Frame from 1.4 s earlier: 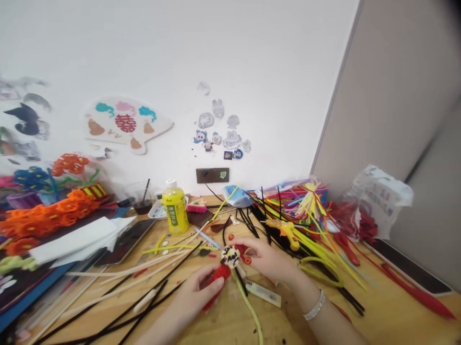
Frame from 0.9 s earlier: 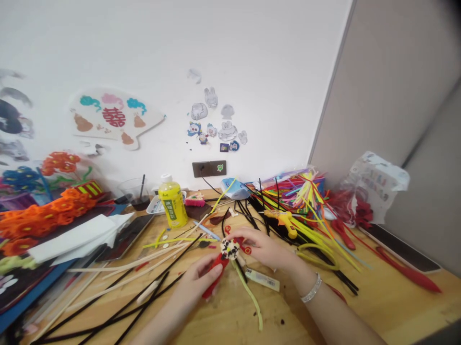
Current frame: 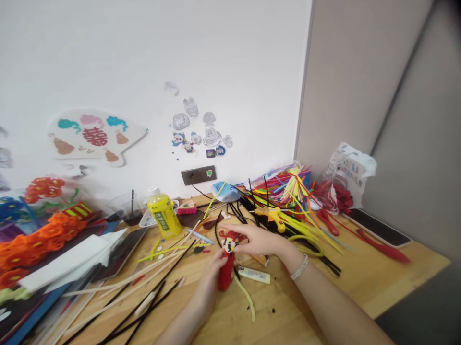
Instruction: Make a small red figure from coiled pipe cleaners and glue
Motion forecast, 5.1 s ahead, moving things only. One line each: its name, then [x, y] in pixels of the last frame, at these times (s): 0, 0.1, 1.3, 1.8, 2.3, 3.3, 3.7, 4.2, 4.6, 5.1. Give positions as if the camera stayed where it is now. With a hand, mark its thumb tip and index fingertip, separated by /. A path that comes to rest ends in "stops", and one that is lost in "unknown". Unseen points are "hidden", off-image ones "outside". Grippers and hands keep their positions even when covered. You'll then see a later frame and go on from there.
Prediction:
left hand: [230, 254]/[233, 250] [227, 245]/[236, 253] [225, 246]/[235, 259] [216, 244]/[234, 261] [216, 249]/[226, 253] [222, 259]/[226, 268] [224, 263]/[231, 261] [221, 275]/[231, 265] [227, 273]/[233, 269] [217, 251]/[227, 250]
right hand: [235, 252]/[220, 225] [236, 251]/[221, 226] [226, 247]/[217, 229] [225, 251]/[215, 230] [225, 245]/[215, 229] [226, 241]/[213, 232] stops

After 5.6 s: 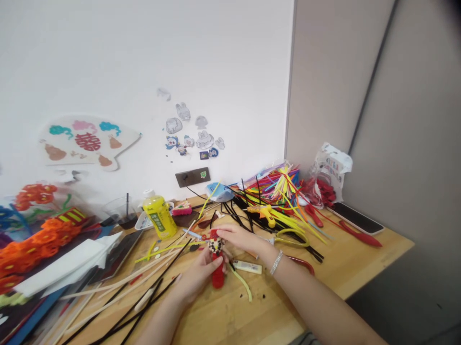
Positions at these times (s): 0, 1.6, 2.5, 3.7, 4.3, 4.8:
red coiled pipe cleaner body: [218, 272] [196, 249] hidden [194, 255] [202, 250] [201, 250]
pipe cleaner figure head with red hat: [215, 244] [182, 232] hidden [184, 239] [188, 231] [186, 231]
left hand: [225, 258]/[225, 253] [181, 236]/[193, 236] unknown
right hand: [216, 233]/[207, 231] [199, 261]/[201, 260] [218, 237]/[218, 244] [216, 246]/[212, 249] [205, 257]/[203, 257] [204, 256]/[202, 255]

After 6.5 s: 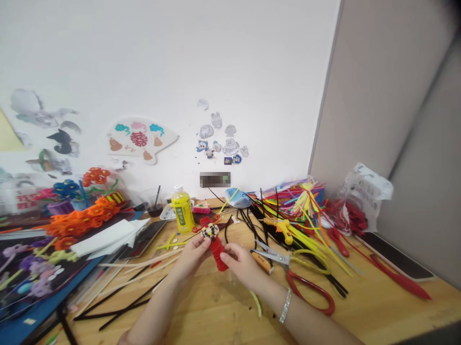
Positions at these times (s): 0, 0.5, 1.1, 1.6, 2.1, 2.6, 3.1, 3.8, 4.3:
red coiled pipe cleaner body: [218, 253] [218, 252] [226, 241] [231, 240] [222, 249] [223, 250] [221, 251] [223, 254] [218, 242]
pipe cleaner figure head with red hat: [210, 230] [208, 227] [204, 226] [208, 229] [210, 229] [210, 232] [210, 233] [207, 251] hidden
left hand: [212, 238]/[217, 236] [209, 234]/[216, 233] [209, 232]/[214, 235] [212, 235]/[215, 239] [214, 237]/[217, 236] [218, 241]/[218, 244] [216, 241]/[218, 246] [212, 251]/[199, 265] [223, 241]/[223, 240]
right hand: [220, 255]/[219, 257] [220, 253]/[219, 255] [229, 241]/[224, 245] [234, 235]/[228, 241] [222, 250]/[219, 243] [224, 251]/[219, 242] [223, 254]/[218, 244] [224, 253]/[221, 246] [251, 227]/[252, 221]

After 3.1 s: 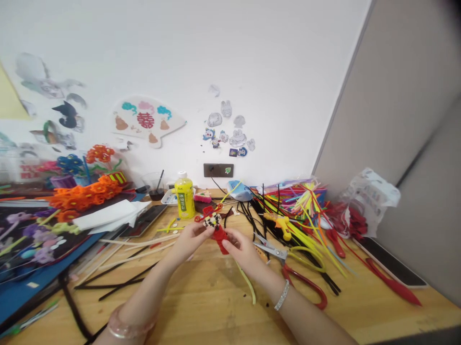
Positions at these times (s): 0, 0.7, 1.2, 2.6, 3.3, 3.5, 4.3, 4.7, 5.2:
red coiled pipe cleaner body: [221, 240] [221, 243] [219, 230] [226, 237] stops
pipe cleaner figure head with red hat: [212, 220] [206, 237] hidden [204, 236] stops
yellow hot glue gun: [282, 223] [282, 223] [282, 223] [252, 212] stops
left hand: [217, 229]/[218, 234] [211, 239]/[197, 251] [224, 230]/[223, 229] [231, 238]/[232, 232] stops
right hand: [223, 242]/[218, 232] [223, 242]/[220, 235] [251, 220]/[252, 214] [254, 219]/[254, 202] [257, 220]/[253, 204] [257, 220]/[253, 205] [254, 219]/[256, 201] [257, 219]/[254, 204] [259, 218]/[253, 204]

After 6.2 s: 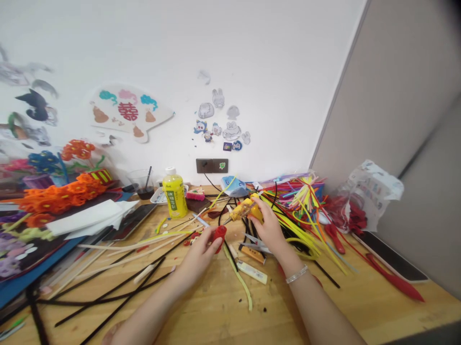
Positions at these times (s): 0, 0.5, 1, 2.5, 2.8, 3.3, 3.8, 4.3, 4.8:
right hand: [252, 215]/[251, 198] [248, 217]/[264, 191] [248, 217]/[269, 190] unknown

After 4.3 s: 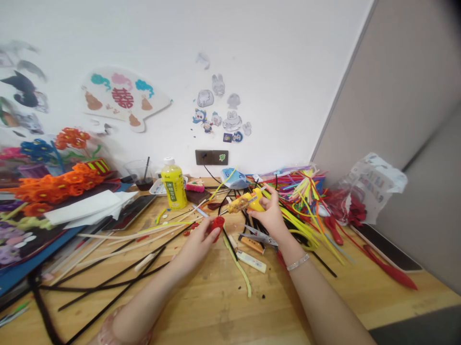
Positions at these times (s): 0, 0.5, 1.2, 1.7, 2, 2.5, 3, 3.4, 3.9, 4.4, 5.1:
red coiled pipe cleaner body: [217, 225] [217, 225] [216, 225] [218, 229] [218, 229] [217, 228] [216, 227] [214, 225] [179, 205] [180, 208] [195, 210]
pipe cleaner figure head with red hat: [193, 228] [193, 228] [193, 228] [193, 228] [193, 228] [193, 228] [193, 228] [193, 228] [193, 228] [188, 235] [218, 215]
yellow hot glue gun: [247, 200] [247, 200] [247, 200] [245, 201] [245, 201] [245, 200] [245, 200] [247, 200] [267, 200] stops
left hand: [221, 228]/[222, 223] [220, 227]/[223, 223] [220, 227]/[222, 223] [221, 227]/[223, 227] [220, 226]/[222, 228] [219, 226]/[221, 227] [218, 225]/[221, 225] [217, 224]/[220, 221] [182, 200]/[184, 199] [179, 201]/[184, 205] [193, 208]/[199, 204]
right hand: [248, 211]/[264, 185] [248, 211]/[263, 188] [245, 211]/[265, 183] [247, 213]/[261, 185] [248, 213]/[259, 185] [249, 212]/[259, 185] [249, 212]/[259, 185] [254, 208]/[264, 183] [269, 203]/[279, 186] [192, 233]/[188, 232] [226, 216]/[225, 211]

